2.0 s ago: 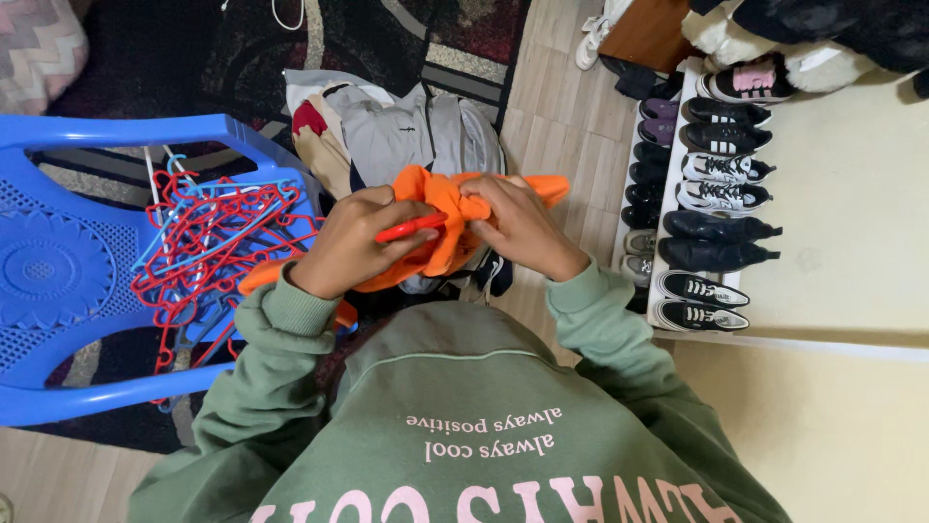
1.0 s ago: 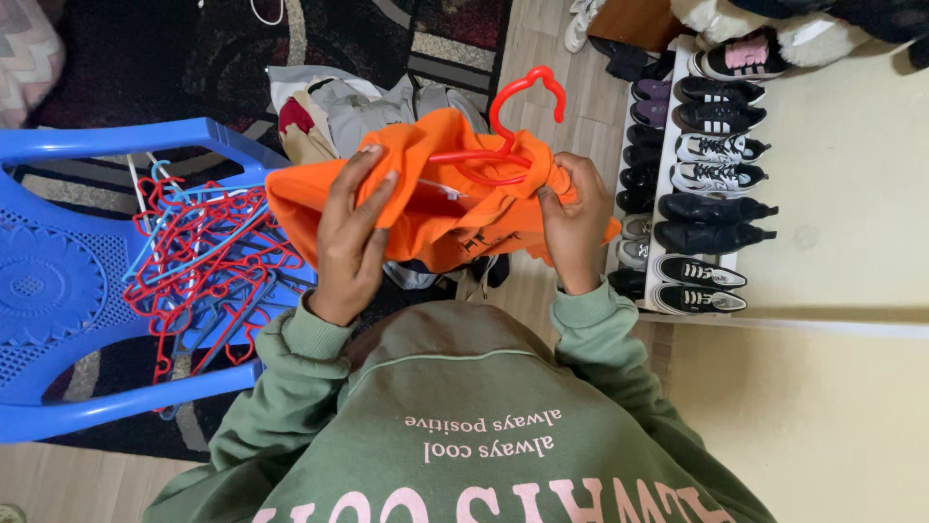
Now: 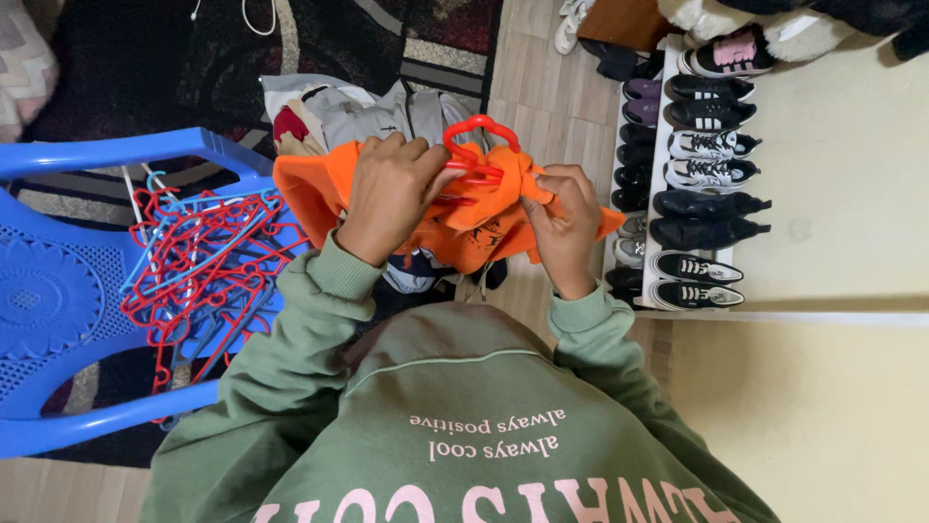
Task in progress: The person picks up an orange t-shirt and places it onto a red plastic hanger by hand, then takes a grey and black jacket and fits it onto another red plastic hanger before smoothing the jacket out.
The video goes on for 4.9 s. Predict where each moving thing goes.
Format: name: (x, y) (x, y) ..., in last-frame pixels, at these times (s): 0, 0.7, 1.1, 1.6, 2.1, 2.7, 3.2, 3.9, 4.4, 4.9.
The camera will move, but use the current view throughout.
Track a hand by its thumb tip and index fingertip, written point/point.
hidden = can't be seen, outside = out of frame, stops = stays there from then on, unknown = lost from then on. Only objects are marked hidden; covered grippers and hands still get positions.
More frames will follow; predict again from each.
orange t-shirt: (457, 218) (448, 211) (433, 188) (432, 190) (438, 204) (450, 217) (475, 242) (503, 243) (550, 268) (542, 284)
red plastic hanger: (470, 166) (432, 143) (444, 139) (436, 141) (445, 150) (475, 180) (494, 206) (569, 195) (591, 239) (573, 267)
left hand: (458, 175)/(435, 168) (417, 134)/(396, 133) (431, 137)/(408, 126) (420, 134)/(397, 126) (428, 147)/(410, 137) (463, 179)/(448, 170) (483, 210)/(468, 198) (463, 171)/(462, 139) (473, 235)/(480, 213) (478, 284)/(478, 267)
right hand: (528, 196)/(541, 184) (532, 227)/(535, 219) (564, 193)/(592, 176) (590, 185)/(596, 190) (589, 205)/(612, 190) (557, 184)/(559, 152) (562, 155)/(562, 146) (561, 197)/(578, 195) (582, 241)/(600, 223) (572, 270)/(580, 248)

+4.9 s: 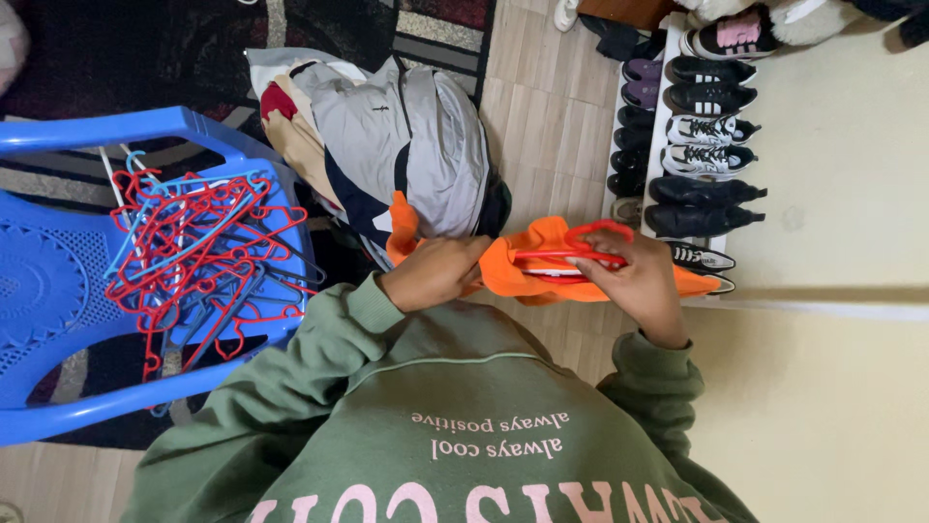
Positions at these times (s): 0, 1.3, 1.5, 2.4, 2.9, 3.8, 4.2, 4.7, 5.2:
orange t-shirt: (544, 273) (438, 212) (441, 207) (445, 221) (441, 218) (460, 213) (477, 222) (520, 190) (519, 220)
red plastic hanger: (578, 256) (422, 234) (431, 230) (434, 253) (444, 206) (461, 170) (499, 157) (624, 119) (558, 155)
grey jacket with black collar: (409, 148) (409, 148) (408, 143) (413, 136) (420, 115) (417, 132) (440, 115) (518, 91) (496, 128)
left hand: (478, 272)/(479, 255) (399, 210)/(399, 211) (407, 205)/(411, 202) (405, 154)/(401, 151) (398, 135)/(400, 120) (416, 177)/(406, 168) (379, 148)/(378, 123) (309, 134)/(321, 129) (486, 223)/(505, 218)
right hand: (577, 259)/(584, 236) (434, 234)/(438, 227) (448, 233)/(444, 222) (447, 259)/(444, 246) (465, 202)/(454, 165) (483, 146)/(482, 137) (521, 133)/(519, 118) (648, 113)/(657, 82) (578, 131)/(580, 120)

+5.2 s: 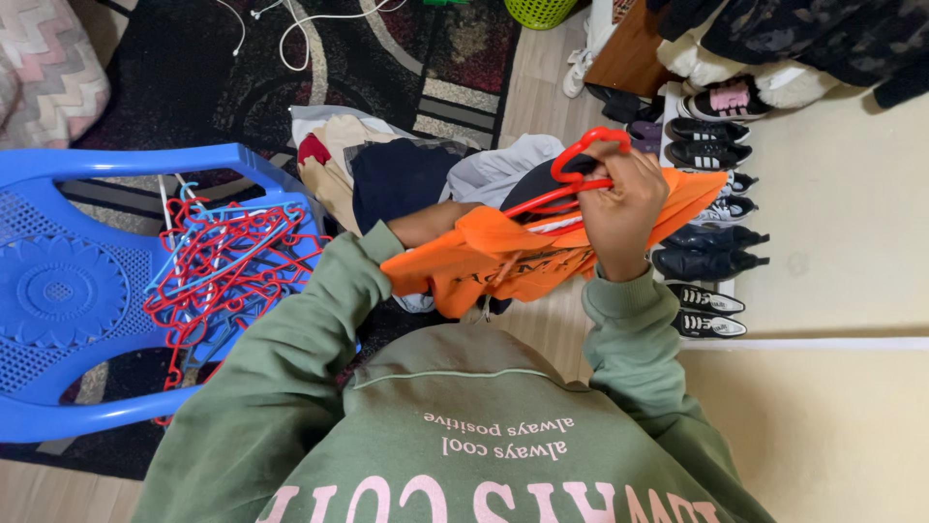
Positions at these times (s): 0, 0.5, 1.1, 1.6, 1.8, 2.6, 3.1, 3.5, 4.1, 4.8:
orange t-shirt: (530, 254) (523, 262) (534, 260) (533, 257) (546, 269) (551, 264) (543, 269) (531, 272) (529, 273) (517, 275)
red plastic hanger: (569, 192) (582, 209) (607, 212) (589, 193) (589, 189) (596, 193) (591, 204) (574, 212) (557, 221) (555, 234)
grey jacket with black collar: (508, 174) (510, 189) (505, 182) (502, 168) (478, 184) (466, 193) (462, 197) (453, 206) (457, 215) (465, 198)
left hand: (496, 257)/(516, 253) (517, 236)/(528, 236) (405, 157)/(410, 153) (448, 124)/(434, 140) (498, 152)/(484, 164) (529, 193)/(531, 173) (515, 188)/(520, 159) (505, 223)/(475, 163) (478, 221)/(448, 174) (479, 232)/(454, 179)
right hand: (588, 170)/(590, 158) (603, 187)/(606, 175) (628, 193)/(628, 180) (610, 183)/(614, 158) (608, 180)/(615, 160) (601, 177)/(615, 171) (597, 192)/(608, 182) (584, 204)/(593, 191) (566, 213)/(574, 187) (589, 173)/(605, 155)

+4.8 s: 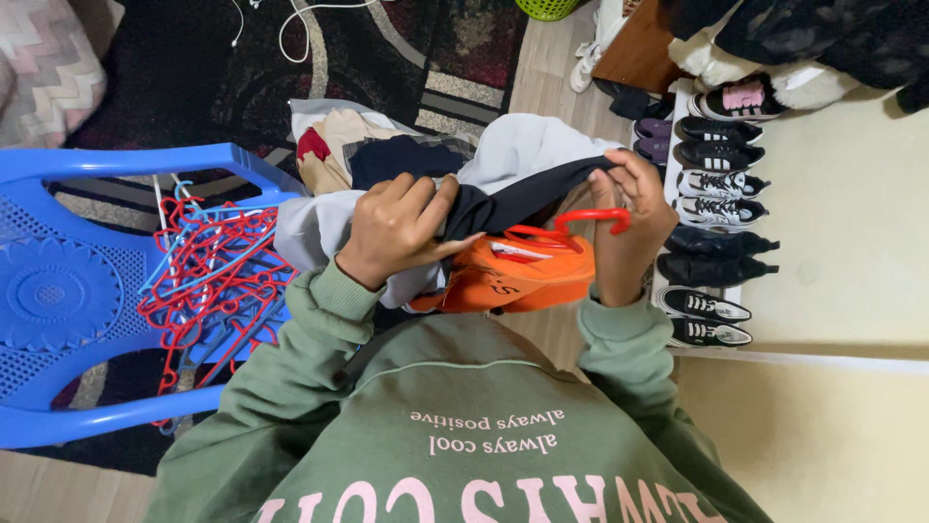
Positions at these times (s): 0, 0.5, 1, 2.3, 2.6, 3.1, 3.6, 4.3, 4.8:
orange t-shirt: (515, 276) (512, 262) (499, 226) (442, 195) (450, 195) (461, 211) (474, 220) (480, 232) (475, 234)
red plastic hanger: (555, 235) (533, 220) (514, 156) (466, 101) (487, 135) (512, 161) (521, 169) (485, 189) (477, 184)
grey jacket with black collar: (464, 196) (481, 180) (442, 197) (449, 195) (445, 223) (445, 239) (458, 248) stops
left hand: (477, 232)/(451, 179) (439, 227)/(418, 171) (416, 177)/(391, 146) (386, 154)/(360, 143) (400, 174)/(368, 159) (428, 175)/(389, 164) (453, 172)/(436, 138) (495, 197)/(483, 147) (487, 185)/(474, 160)
right hand: (592, 173)/(608, 154) (665, 139)/(679, 128) (642, 163)/(653, 148) (494, 218)/(484, 176) (497, 215)/(487, 193) (544, 182)/(570, 159) (561, 195)/(586, 187) (538, 216)/(560, 203) (531, 218)/(554, 205)

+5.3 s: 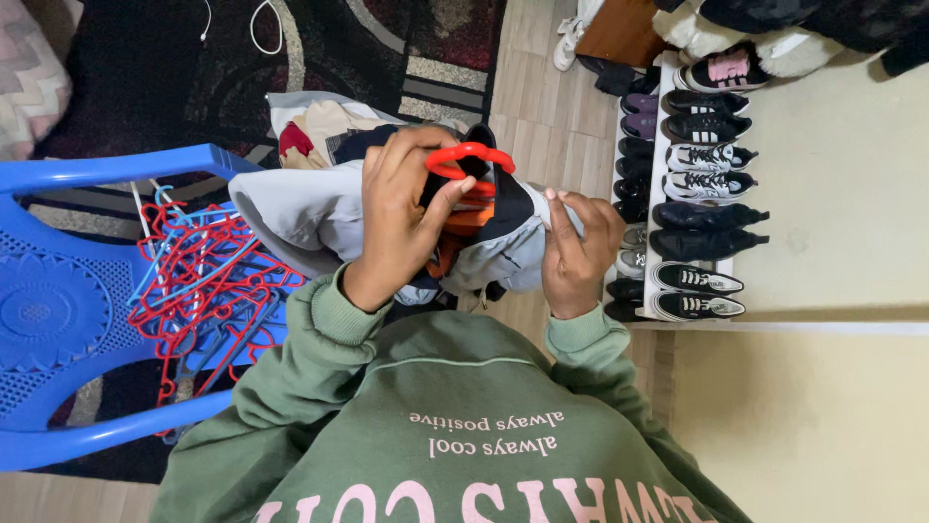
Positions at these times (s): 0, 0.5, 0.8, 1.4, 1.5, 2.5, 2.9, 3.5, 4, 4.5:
orange t-shirt: (464, 225) (469, 226) (464, 231) (465, 238) (466, 239) (481, 242) (486, 249) (504, 251) (527, 252) (577, 246)
red plastic hanger: (467, 185) (475, 192) (472, 196) (478, 188) (480, 190) (500, 196) (508, 199) (530, 196) (563, 193) (631, 193)
grey jacket with black collar: (436, 240) (437, 240) (435, 242) (440, 246) (442, 248) (452, 251) (460, 256) (475, 255) (494, 258) (537, 248)
left hand: (469, 184)/(452, 164) (473, 193)/(458, 177) (473, 198)/(455, 182) (449, 202)/(439, 177) (444, 204)/(438, 179) (443, 205)/(443, 176) (471, 216)/(450, 179) (522, 208)/(505, 169) (516, 206)/(507, 181) (576, 204)/(563, 179)
right hand: (543, 214)/(547, 190) (494, 205)/(510, 176) (484, 207)/(491, 163) (497, 196)/(507, 180) (502, 197)/(511, 184) (524, 203)/(529, 191) (526, 208)/(530, 178) (546, 210)/(543, 187) (581, 204)/(583, 184) (643, 225)/(684, 190)

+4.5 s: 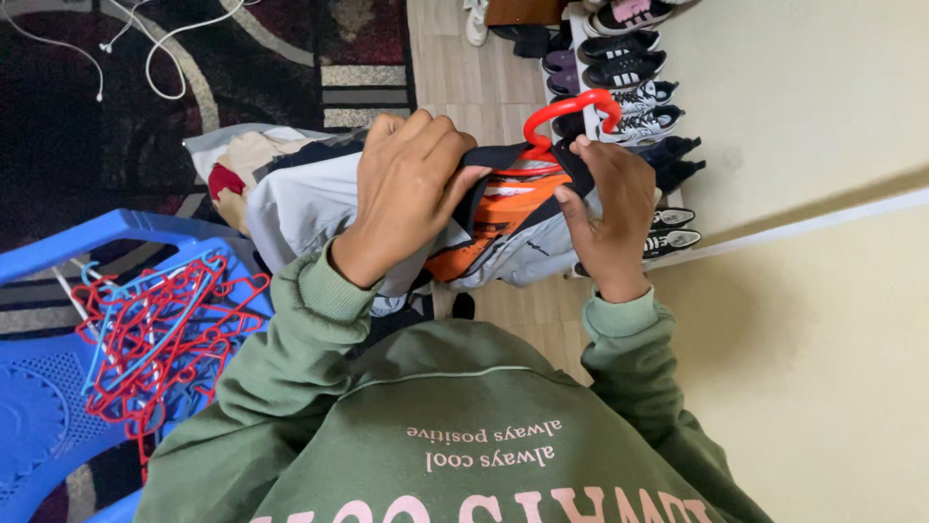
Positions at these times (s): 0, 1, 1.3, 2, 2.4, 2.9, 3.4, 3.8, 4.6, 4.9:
orange t-shirt: (501, 215) (575, 212) (611, 207) (709, 117) (737, 56) outside outside outside outside outside
red plastic hanger: (537, 154) (615, 160) (645, 153) (732, 70) (753, 25) outside outside outside hidden hidden
grey jacket with black collar: (464, 225) (546, 211) (580, 210) (688, 117) (719, 60) (723, 2) outside outside outside outside
left hand: (487, 174)/(469, 153) (574, 168)/(557, 143) (605, 159)/(597, 127) (670, 66)/(657, 31) (678, 13)/outside outside outside outside outside outside
right hand: (560, 184)/(585, 142) (644, 191)/(669, 179) (685, 192)/(711, 186) (777, 116)/(817, 108) (804, 70)/(846, 61) outside outside outside unknown

